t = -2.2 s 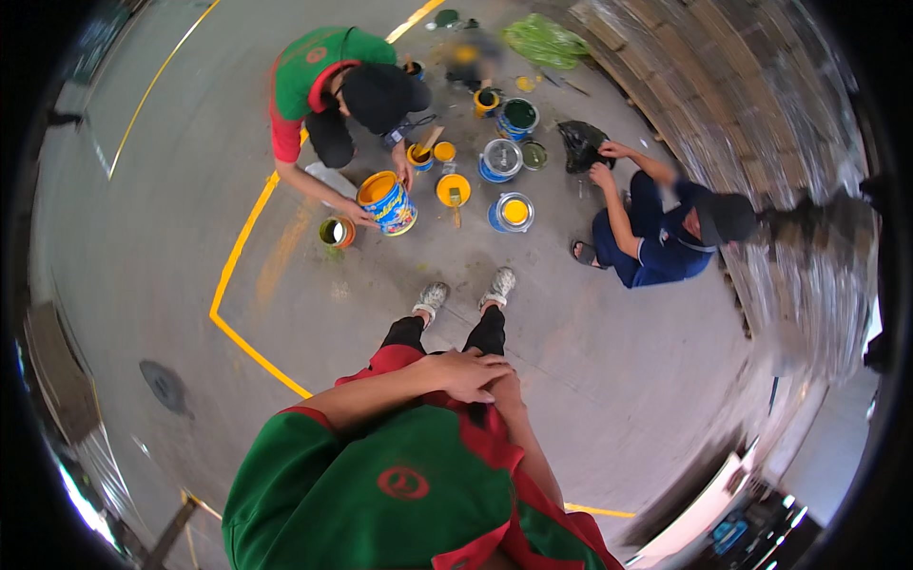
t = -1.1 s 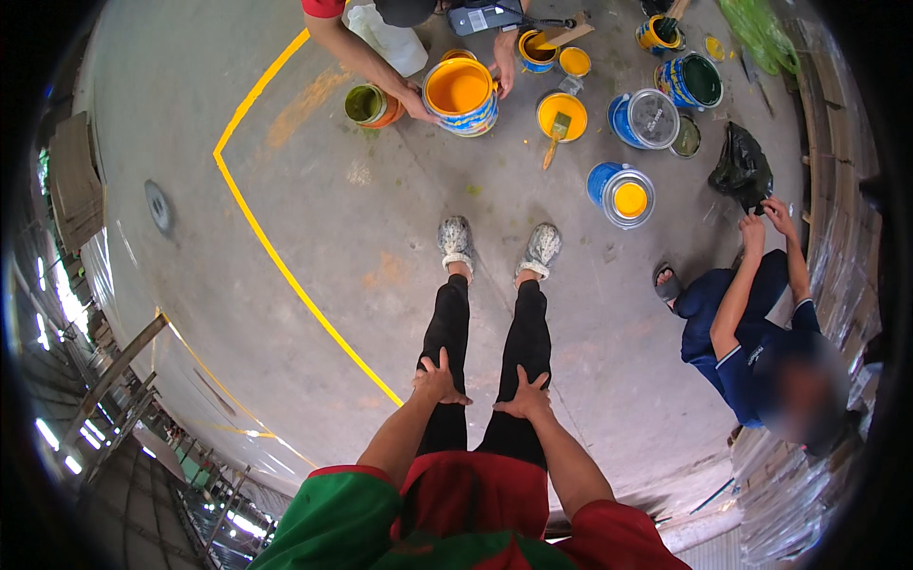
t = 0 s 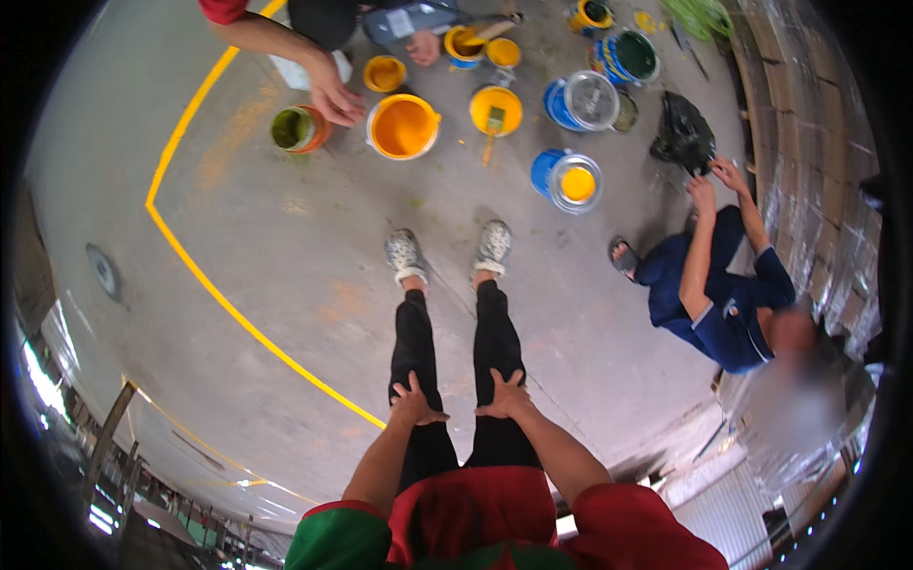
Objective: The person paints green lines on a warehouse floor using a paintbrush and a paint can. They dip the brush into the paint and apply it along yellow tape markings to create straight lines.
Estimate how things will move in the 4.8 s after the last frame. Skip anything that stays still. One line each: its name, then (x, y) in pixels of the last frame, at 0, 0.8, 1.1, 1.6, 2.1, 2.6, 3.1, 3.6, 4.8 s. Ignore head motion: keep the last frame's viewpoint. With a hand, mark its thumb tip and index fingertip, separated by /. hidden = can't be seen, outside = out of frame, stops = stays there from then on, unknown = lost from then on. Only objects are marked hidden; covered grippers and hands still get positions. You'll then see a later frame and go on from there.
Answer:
left hand: (448, 421)/(408, 371) (448, 415)/(410, 371) (446, 415)/(407, 372) (441, 418)/(400, 372) (439, 417)/(400, 372) (436, 418)/(398, 372) (450, 401)/(414, 366) (440, 453)/(429, 451) (439, 384)/(427, 371)
right hand: (475, 415)/(497, 368) (476, 412)/(497, 366) (473, 412)/(495, 366) (471, 413)/(493, 370) (470, 413)/(492, 371) (468, 412)/(491, 370) (494, 370)/(515, 344) (503, 364)/(512, 346) (510, 340)/(516, 319)

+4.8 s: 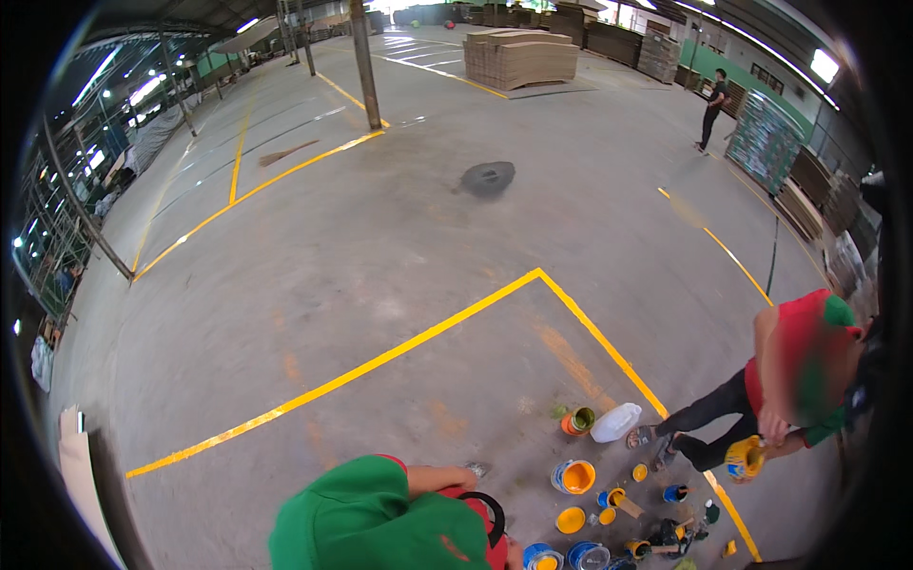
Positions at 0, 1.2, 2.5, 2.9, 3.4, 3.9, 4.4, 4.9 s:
left hand: (468, 499)/(464, 491) (437, 508)/(428, 491) (507, 449)/(517, 422) (504, 345)/(491, 340) (645, 323)/(635, 321) (719, 359)/(713, 355) (728, 420)/(730, 424) (678, 471)/(682, 489)
right hand: (496, 537)/(500, 539) (448, 556)/(459, 559) (521, 550)/(521, 558) (561, 482)/(553, 489) (558, 468)/(548, 473) (701, 440)/(696, 445) (703, 463)/(698, 473) (684, 487)/(682, 489)

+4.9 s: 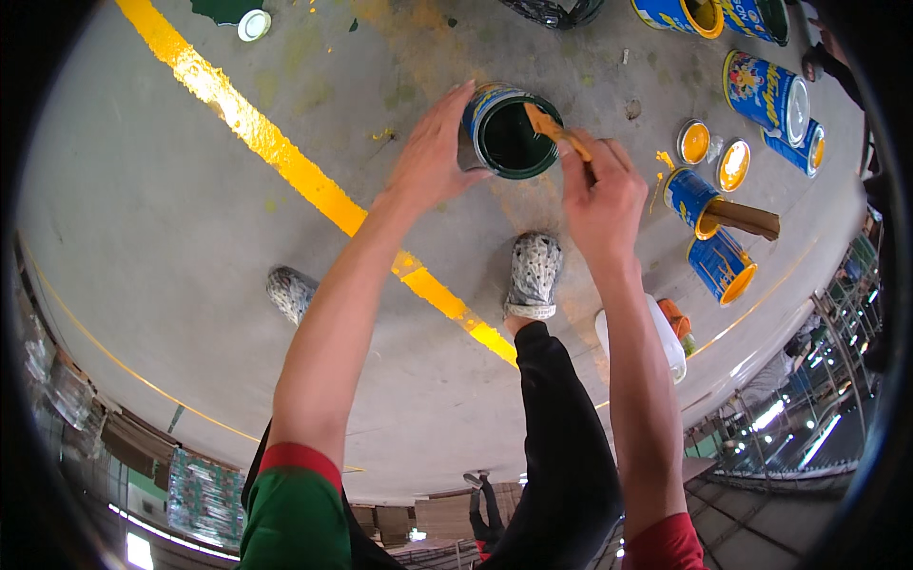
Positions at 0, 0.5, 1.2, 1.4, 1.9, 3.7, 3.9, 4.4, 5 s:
small blue can of green paint: (511, 133) (528, 134) hidden hidden outside (537, 550) (544, 540) (560, 529) (569, 521)
paintbrush with orange handle: (551, 130) (549, 136) hidden hidden outside (537, 558) (545, 548) (560, 537) (569, 527)
left hand: (482, 167)/(471, 86) (512, 174)/(506, 85) unknown

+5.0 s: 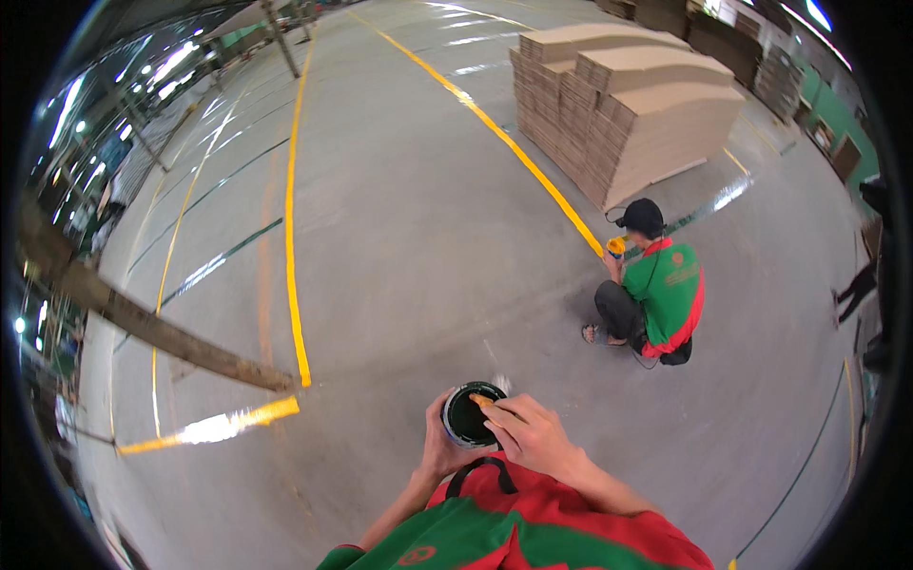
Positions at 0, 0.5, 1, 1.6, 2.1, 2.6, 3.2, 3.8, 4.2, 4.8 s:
small blue can of green paint: (474, 415) (400, 206) (402, 111) (422, 61) (446, 38) (475, 22) (520, 13) (557, 13) (585, 13) (625, 20)
paintbrush with orange handle: (482, 402) (410, 172) hidden hidden (448, 26) (474, 11) (519, 7) (559, 5) (586, 6) (627, 13)
left hand: (497, 445)/(450, 394) (420, 226)/(392, 201) (406, 121)/(397, 105) (428, 59)/(418, 66) (448, 41)/(444, 36) (475, 25)/(473, 18) (519, 16)/(521, 10) (556, 15)/(556, 11) (584, 15)/(586, 11) (623, 21)/(626, 18)
right hand: (494, 430)/(488, 413) (412, 189)/(405, 175) (406, 87)/(408, 85) (426, 47)/(428, 46) (448, 27)/(449, 26) (476, 12)/(477, 10) (521, 7)/(522, 6) (558, 5)/(559, 5) (586, 6)/(587, 6) (627, 13)/(628, 13)

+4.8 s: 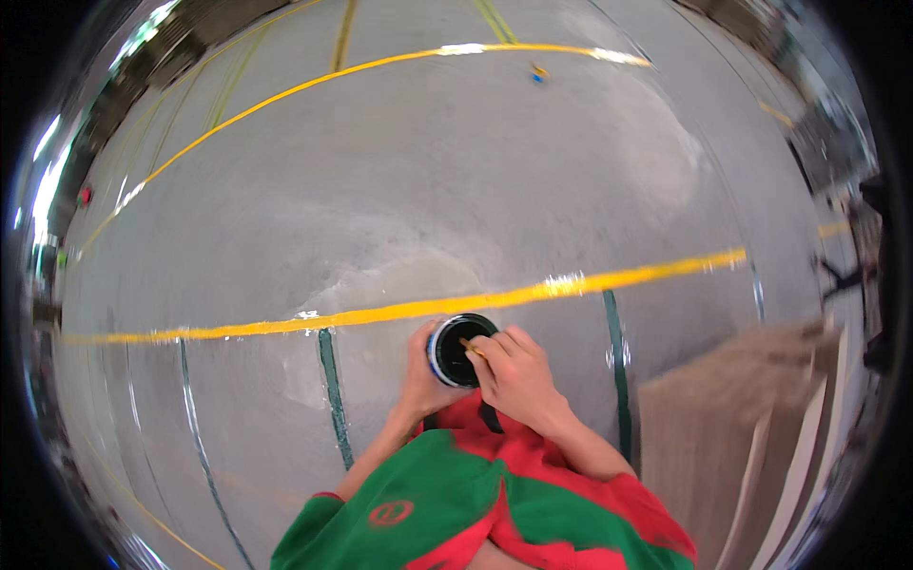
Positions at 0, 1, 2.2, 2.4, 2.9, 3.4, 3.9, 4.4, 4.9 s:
small blue can of green paint: (462, 351) (464, 15) outside outside outside outside (520, 2) (518, 33) (529, 38)
paintbrush with orange handle: (472, 351) outside outside outside outside outside outside (512, 25) (506, 39)
left hand: (479, 381)/(436, 324) (471, 25)/(454, 7) outside outside outside outside (526, 1)/(516, 4) (523, 32)/(518, 36) (531, 34)/(530, 42)
right hand: (475, 357)/(476, 346) outside outside outside outside outside outside (506, 18)/(505, 20) (502, 34)/(502, 36)

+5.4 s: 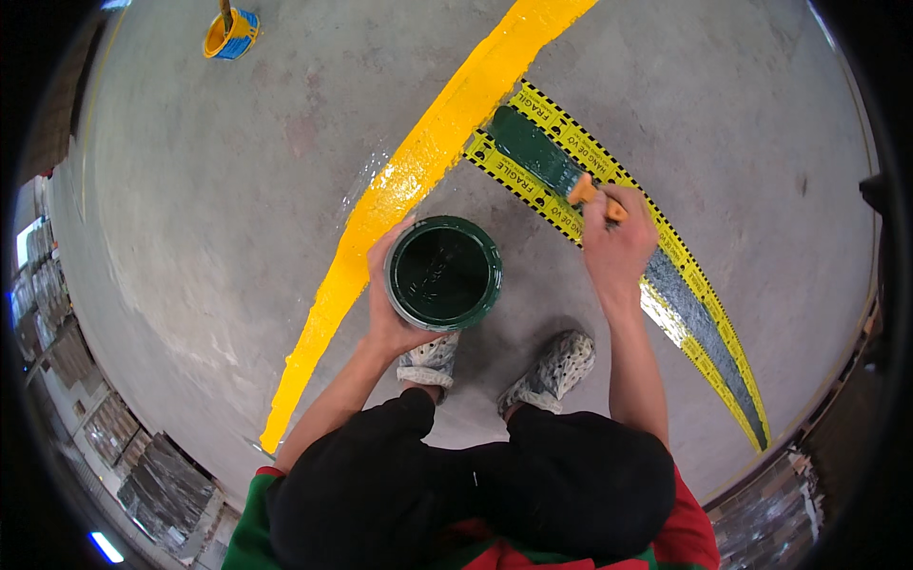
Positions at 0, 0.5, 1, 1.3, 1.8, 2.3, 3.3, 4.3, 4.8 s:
small blue can of green paint: (442, 272) (446, 269) (447, 260) (464, 255) (455, 248) (472, 250) (460, 250) (614, 299) (706, 357)
paintbrush with orange handle: (586, 192) (681, 291) (631, 232) (711, 333) (663, 277) (625, 252) (714, 346) (768, 391) (741, 388)
left hand: (464, 322)/(397, 232) (468, 322)/(407, 229) (463, 313)/(424, 227) (477, 308)/(444, 222) (468, 297)/(443, 218) (481, 298)/(462, 217) (477, 293)/(453, 218) (583, 330)/(636, 263) (668, 362)/(742, 335)
right hand: (591, 181)/(597, 178) (675, 286)/(681, 280) (639, 254)/(639, 249) (703, 333)/(710, 328) (673, 298)/(676, 290) (634, 277)/(643, 264) (719, 351)/(720, 348) (770, 433)/(770, 420) (744, 401)/(746, 388)

